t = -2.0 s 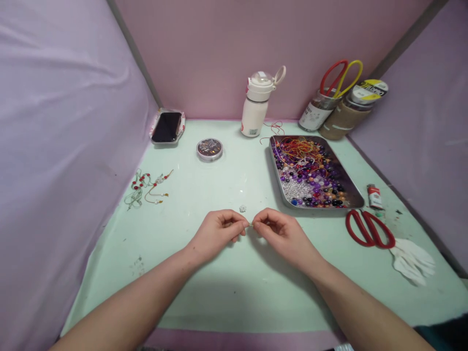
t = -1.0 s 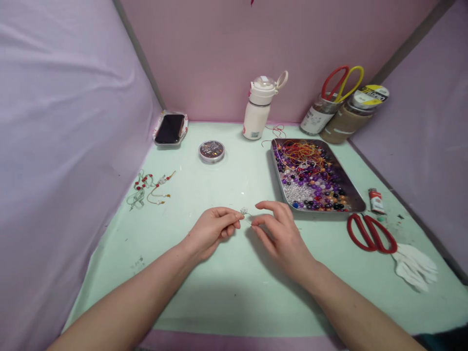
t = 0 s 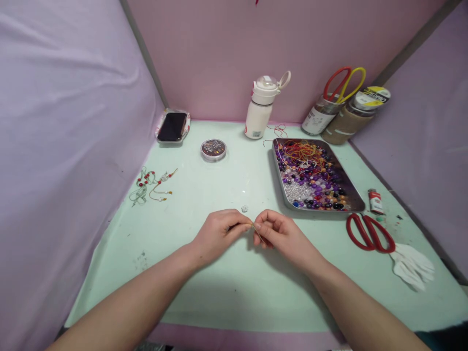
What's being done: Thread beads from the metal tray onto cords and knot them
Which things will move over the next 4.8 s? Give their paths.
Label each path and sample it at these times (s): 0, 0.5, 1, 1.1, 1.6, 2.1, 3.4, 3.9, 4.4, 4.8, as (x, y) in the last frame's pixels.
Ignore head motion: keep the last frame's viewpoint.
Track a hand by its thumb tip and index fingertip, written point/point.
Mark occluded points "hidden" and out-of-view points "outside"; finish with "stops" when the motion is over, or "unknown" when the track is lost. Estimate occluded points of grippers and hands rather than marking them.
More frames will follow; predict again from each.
thin green beaded cord: (253, 226) (253, 231) (254, 230) (255, 228) (257, 232) (258, 232) (251, 223) (244, 228) (239, 230) (241, 225)
left hand: (250, 226)/(254, 230) (251, 230)/(258, 232) (251, 229)/(256, 233) (250, 226)/(253, 230) (254, 232)/(257, 237) (255, 235)/(259, 240) (246, 217)/(246, 222) (249, 220)/(250, 225) (246, 213)/(247, 219) (245, 211)/(246, 216)
right hand: (253, 222)/(257, 230) (252, 230)/(258, 237) (254, 228)/(255, 222) (256, 222)/(257, 218) (259, 221)/(258, 226) (258, 224)/(258, 231) (275, 214)/(272, 213) (245, 238)/(236, 235) (234, 269)/(230, 277) (249, 254)/(249, 262)

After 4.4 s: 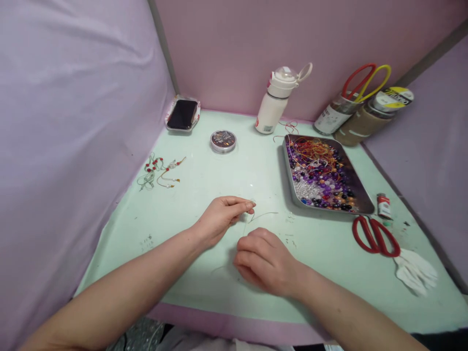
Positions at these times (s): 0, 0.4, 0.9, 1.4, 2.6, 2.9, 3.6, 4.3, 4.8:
thin green beaded cord: (248, 220) (250, 216) (253, 212) (254, 214) (270, 223) (269, 222) (261, 216) (263, 213) (261, 212)
left hand: (255, 204)/(255, 210) (254, 203)/(254, 208) (253, 207)/(256, 209) (253, 210)/(258, 212) (264, 225)/(264, 227) (264, 225)/(265, 227) (259, 214)/(260, 215) (260, 213)/(265, 215) (262, 213)/(264, 213)
right hand: (241, 257)/(237, 264) (258, 244)/(258, 251) (262, 220)/(266, 229) (259, 218)/(265, 225) (308, 191)/(306, 192) (300, 193)/(298, 195) (282, 204)/(282, 199) (273, 203)/(267, 207) (265, 213)/(264, 217)

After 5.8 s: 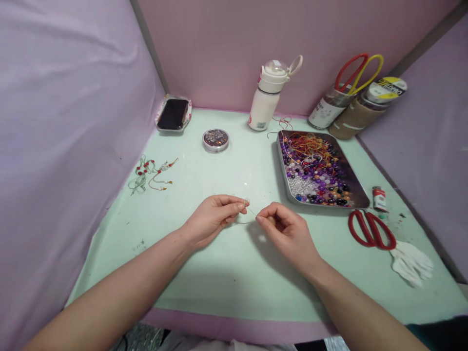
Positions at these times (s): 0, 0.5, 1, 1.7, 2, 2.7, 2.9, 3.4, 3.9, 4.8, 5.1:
thin green beaded cord: (249, 212) (255, 218) (255, 217) (254, 213) (252, 212) (253, 220) (252, 218) (253, 213) (252, 210) (256, 222) (257, 223)
left hand: (247, 206)/(248, 207) (253, 220)/(256, 223) (254, 217)/(255, 219) (249, 211)/(251, 210) (248, 207)/(248, 210) (254, 218)/(252, 218) (252, 214)/(248, 215) (253, 217)/(251, 215) (250, 210)/(248, 211) (250, 219)/(255, 222) (252, 221)/(257, 222)
right hand: (260, 218)/(262, 224) (259, 219)/(256, 216) (259, 215)/(260, 221) (275, 208)/(274, 216) (277, 208)/(277, 214) (272, 203)/(274, 211) (270, 207)/(271, 206) (256, 221)/(255, 223) (256, 221)/(255, 225) (256, 217)/(261, 229) (254, 220)/(260, 233)

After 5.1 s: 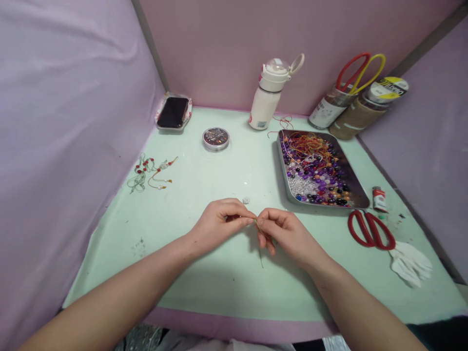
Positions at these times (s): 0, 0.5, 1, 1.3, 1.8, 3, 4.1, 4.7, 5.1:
thin green beaded cord: (257, 222) (257, 225) (254, 220) (254, 215) stops
left hand: (252, 220)/(257, 221) (253, 222)/(257, 223) (249, 219)/(253, 221) (247, 216)/(251, 218) (249, 217)/(255, 217) (246, 215)/(251, 216) stops
right hand: (254, 220)/(260, 233) (253, 223)/(258, 235) (257, 216)/(258, 225) (260, 220)/(259, 218) (260, 217)/(260, 223) (257, 219)/(257, 217) (254, 221)/(253, 218) (258, 218)/(257, 223) (260, 219)/(259, 223)

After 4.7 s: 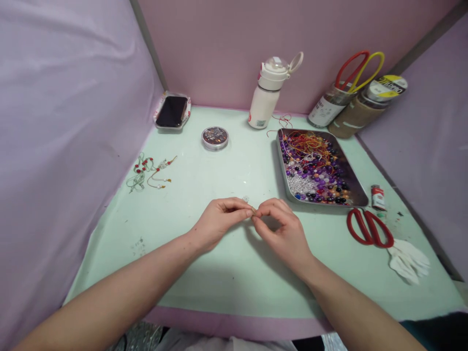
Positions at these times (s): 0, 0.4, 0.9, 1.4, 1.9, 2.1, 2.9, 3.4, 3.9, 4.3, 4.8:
thin green beaded cord: (254, 212) (253, 212) (252, 212) (247, 210) (243, 205) (244, 206) (243, 209) (249, 215) (254, 215) (255, 216) (254, 219)
left hand: (253, 212)/(254, 214) (252, 211)/(251, 212) (250, 206)/(249, 209) (248, 204)/(249, 206) (241, 196)/(242, 198) (241, 197)/(242, 198) (245, 202)/(245, 202) (250, 209)/(251, 211) (252, 216)/(257, 219) (255, 219)/(258, 223) (254, 213)/(254, 214)
right hand: (257, 216)/(256, 222) (259, 217)/(258, 222) (264, 215)/(261, 211) (251, 219)/(249, 224) (250, 229)/(244, 219) (252, 238)/(241, 244) (252, 235)/(251, 244) (250, 221)/(258, 233) (254, 213)/(261, 227) (258, 215)/(260, 216) (269, 206)/(269, 206)

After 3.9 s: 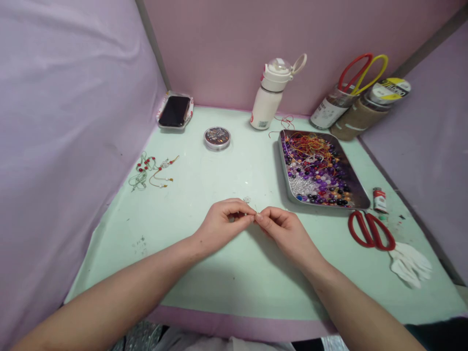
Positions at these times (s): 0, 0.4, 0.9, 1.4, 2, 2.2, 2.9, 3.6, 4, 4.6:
thin green beaded cord: (256, 215) (257, 217) (255, 219) (249, 219) (246, 212) (248, 213) (255, 215) (260, 219) stops
left hand: (254, 217)/(258, 220) (257, 219)/(260, 223) (255, 214)/(256, 214) (254, 212)/(253, 212) (249, 204)/(248, 204) (250, 205)/(250, 205) (252, 214)/(255, 215) (256, 222)/(259, 224) (261, 229)/(261, 229) (257, 223)/(261, 225)
right hand: (256, 214)/(262, 227) (260, 215)/(261, 216) (271, 206)/(270, 207) (251, 232)/(244, 233) (254, 244)/(255, 252) (256, 224)/(263, 234) (254, 215)/(260, 225) (276, 206)/(275, 207) (298, 195)/(298, 195) (265, 207)/(263, 207)

